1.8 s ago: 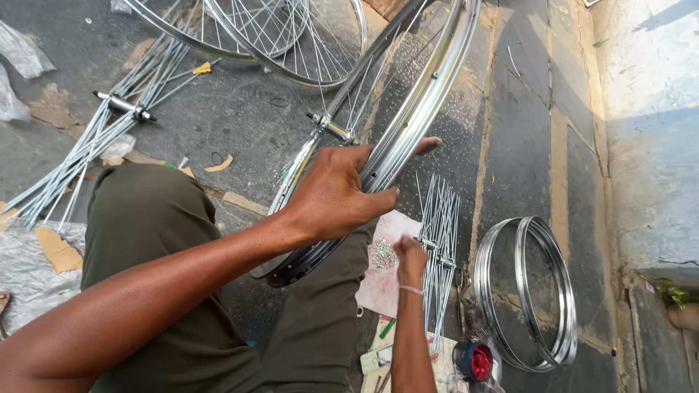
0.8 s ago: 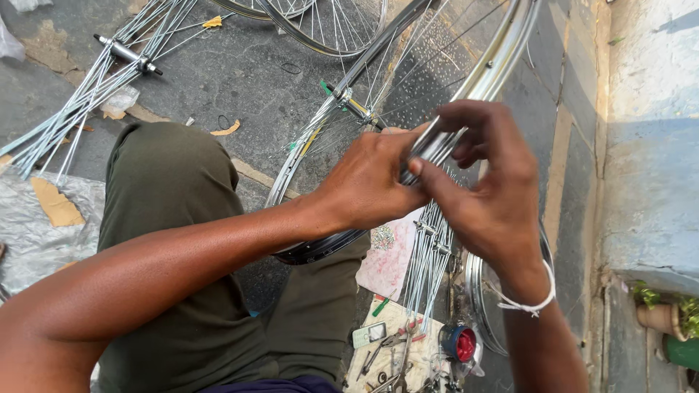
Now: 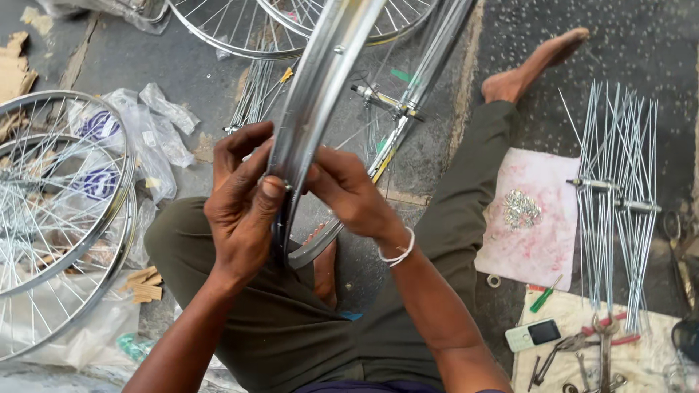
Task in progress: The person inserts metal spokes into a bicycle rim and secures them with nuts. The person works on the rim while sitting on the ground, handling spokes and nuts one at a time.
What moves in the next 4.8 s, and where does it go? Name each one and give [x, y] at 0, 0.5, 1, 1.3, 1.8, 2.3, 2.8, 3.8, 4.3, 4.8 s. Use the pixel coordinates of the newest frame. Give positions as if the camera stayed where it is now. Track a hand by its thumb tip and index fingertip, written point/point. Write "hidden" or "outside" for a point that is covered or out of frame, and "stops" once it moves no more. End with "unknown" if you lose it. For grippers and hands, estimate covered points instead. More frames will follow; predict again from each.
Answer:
chrome bicycle rim with hub and loose spokes: [349, 115] [366, 115] [360, 119] [360, 121] [359, 122] [351, 106] [355, 97] [360, 85] [352, 98] [352, 86]
left hand: [280, 186]/[281, 147] [283, 182]/[285, 142] [282, 187]/[281, 147] [278, 185]/[279, 147] [281, 185]/[281, 146] [281, 183]/[300, 201] [358, 192]/[330, 160] [359, 217]/[340, 179] [361, 209]/[337, 166] [352, 194]/[331, 154]
right hand: [306, 187]/[291, 152] [306, 179]/[289, 150] [304, 189]/[288, 152] [304, 184]/[289, 159] [307, 188]/[287, 157] [358, 152]/[367, 141] [355, 132]/[358, 126] [355, 68]/[363, 52] [371, 162]/[375, 139] [387, 118]/[392, 121]

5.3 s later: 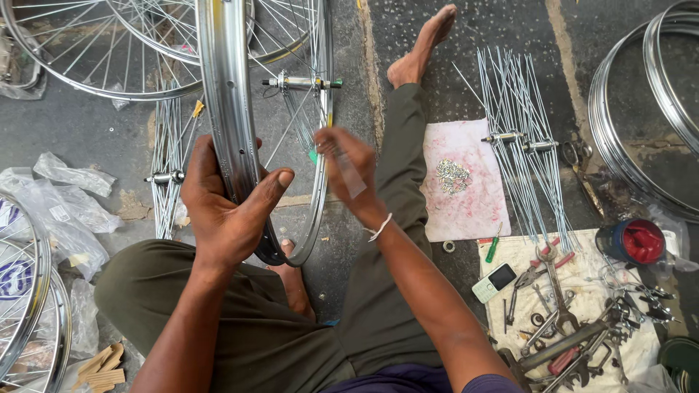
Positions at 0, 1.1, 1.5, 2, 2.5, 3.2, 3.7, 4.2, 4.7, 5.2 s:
chrome bicycle rim with hub and loose spokes: [260, 109] [264, 154] [268, 122] [283, 129] [261, 149] [254, 136] [280, 139] [280, 136] [283, 141] [267, 146]
small silver spoke nut: hidden hidden hidden [374, 157] [272, 181] [249, 196] [235, 205] [233, 205] [237, 203] hidden
left hand: [285, 173]/[252, 144] [290, 183]/[254, 154] [299, 175]/[251, 139] [321, 185]/[297, 154] [316, 187]/[291, 158] [234, 193]/[229, 158] [223, 200]/[216, 159] [218, 204]/[213, 163] [220, 204]/[215, 162] [304, 221]/[269, 185]
right hand: [321, 143]/[314, 132] [444, 201]/[447, 193] [439, 199]/[447, 196] [386, 153]/[385, 141] [282, 176]/[257, 150] [269, 186]/[257, 185] [249, 200]/[225, 185] [246, 202]/[226, 192] [251, 196]/[225, 182] [450, 152]/[445, 150]

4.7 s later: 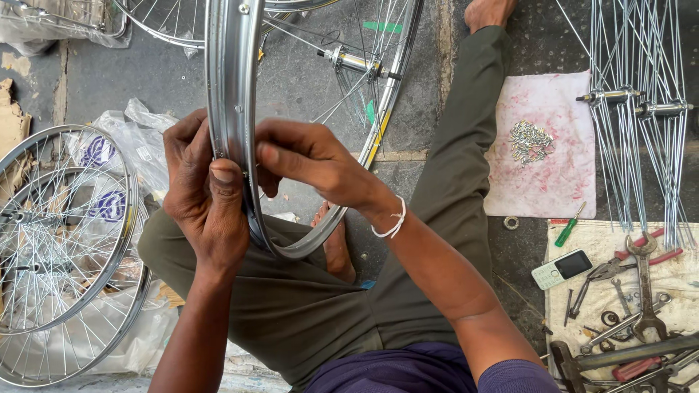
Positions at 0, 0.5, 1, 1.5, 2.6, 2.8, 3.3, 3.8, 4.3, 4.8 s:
chrome bicycle rim with hub and loose spokes: [297, 98] [283, 103] [297, 83] [332, 55] [297, 61] [304, 36] [316, 65] [337, 73] [336, 81] [334, 80]
left hand: [223, 178]/[221, 124] [327, 192]/[287, 149] [330, 151]/[293, 118] [371, 149]/[346, 107] [333, 119]/[331, 102] [283, 125]/[273, 87] [266, 156]/[257, 112] [268, 156]/[259, 113] [269, 162]/[261, 121] [272, 163]/[260, 123]
right hand: [260, 167]/[232, 149] [513, 103]/[507, 101] [512, 152]/[523, 151] [524, 90]/[520, 91] [343, 91]/[344, 62] [334, 108]/[316, 92] [292, 157]/[272, 122] [293, 156]/[269, 130] [294, 147]/[284, 139] [293, 158]/[270, 133]

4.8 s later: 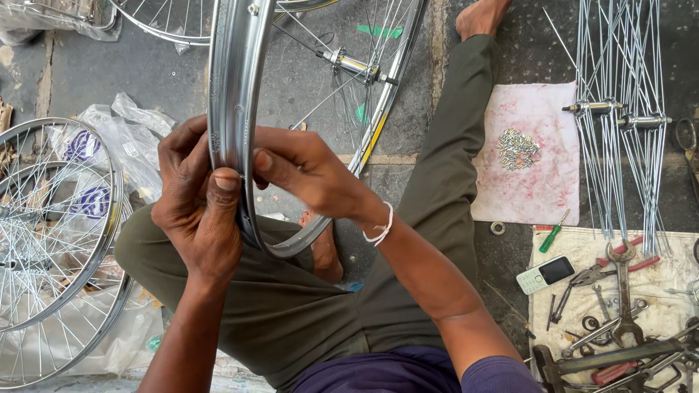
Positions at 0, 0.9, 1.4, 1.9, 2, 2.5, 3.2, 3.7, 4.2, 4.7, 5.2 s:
chrome bicycle rim with hub and loose spokes: [300, 98] [294, 90] [292, 77] [296, 75] [296, 73] [306, 44] [281, 54] [281, 79] [263, 84] [249, 72] [261, 75]
left hand: [230, 182]/[223, 139] [234, 183]/[269, 204] [322, 141]/[282, 100] [329, 177]/[296, 137] [330, 182]/[297, 141] [340, 207]/[308, 156] [318, 168]/[286, 127] [326, 158]/[293, 107] [305, 152]/[274, 109] [295, 140]/[259, 108] [299, 145]/[267, 99]
right hand: [256, 177]/[234, 150] [353, 117]/[355, 109] [352, 101]/[354, 102] [322, 95]/[326, 84] [317, 96]/[319, 90] [297, 38]/[285, 41] [357, 98]/[366, 101] [356, 105]/[345, 97] [373, 82]/[375, 86] [338, 69]/[330, 49] [346, 68]/[344, 63]

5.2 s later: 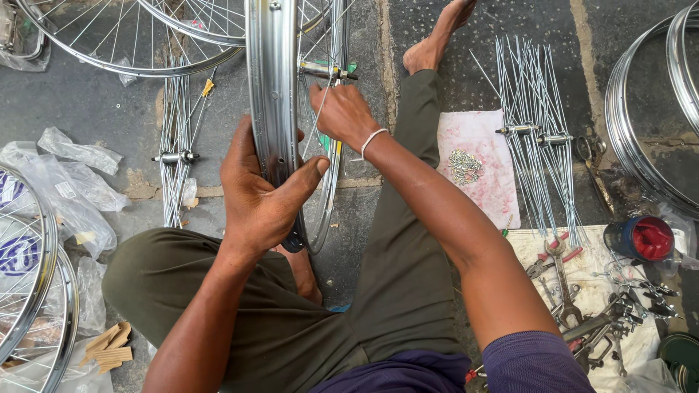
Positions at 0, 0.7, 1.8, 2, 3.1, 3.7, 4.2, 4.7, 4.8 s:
chrome bicycle rim with hub and loose spokes: [289, 104] [298, 111] [282, 100] [286, 108] [287, 104] [324, 108] [300, 119] [284, 118] [276, 115]
small silver spoke nut: hidden hidden hidden hidden hidden [391, 147] [325, 167] [315, 156] [313, 154]
left hand: [321, 163]/[291, 125] [328, 165]/[302, 127] [322, 141]/[290, 101] [318, 152]/[283, 108] [325, 178]/[290, 141] [365, 190]/[340, 145] [362, 188]/[337, 161] [342, 179]/[321, 151] [323, 166]/[316, 154]
right hand: [327, 104]/[324, 100] [316, 104]/[323, 105] [282, 93]/[283, 79] [278, 103]/[278, 85] [462, 172]/[467, 170] [406, 139]/[399, 130] [340, 170]/[323, 141] [320, 157]/[299, 139] [317, 139]/[308, 117]

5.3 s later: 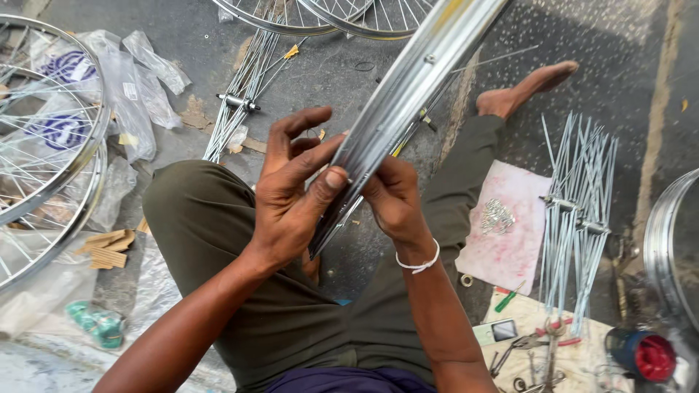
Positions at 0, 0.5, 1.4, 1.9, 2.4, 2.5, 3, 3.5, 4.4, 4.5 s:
chrome bicycle rim with hub and loose spokes: [399, 109] [398, 123] [395, 119] [368, 118] [390, 135] [393, 135] [446, 90] [451, 120] [411, 108] [412, 107]
small silver spoke nut: [349, 181] [330, 175] [326, 172] hidden hidden hidden hidden hidden hidden hidden
small silver spoke nut: hidden hidden hidden hidden hidden hidden hidden [519, 185] [427, 129] [425, 128]
left hand: [339, 180]/[344, 141] [325, 174]/[324, 139] [321, 167]/[323, 135] [366, 179]/[328, 139] [356, 120]/[339, 90] [364, 129]/[348, 92] [463, 182]/[447, 121] [473, 167]/[465, 114] [457, 167]/[461, 78] [458, 165]/[464, 81]
right hand: [357, 186]/[347, 155] [334, 181]/[320, 158] [336, 183]/[327, 158] [411, 130]/[417, 114] [497, 259]/[502, 256] [490, 256]/[498, 254] [485, 229]/[492, 233] [528, 186]/[520, 179] [441, 133]/[433, 98] [435, 134]/[426, 100]

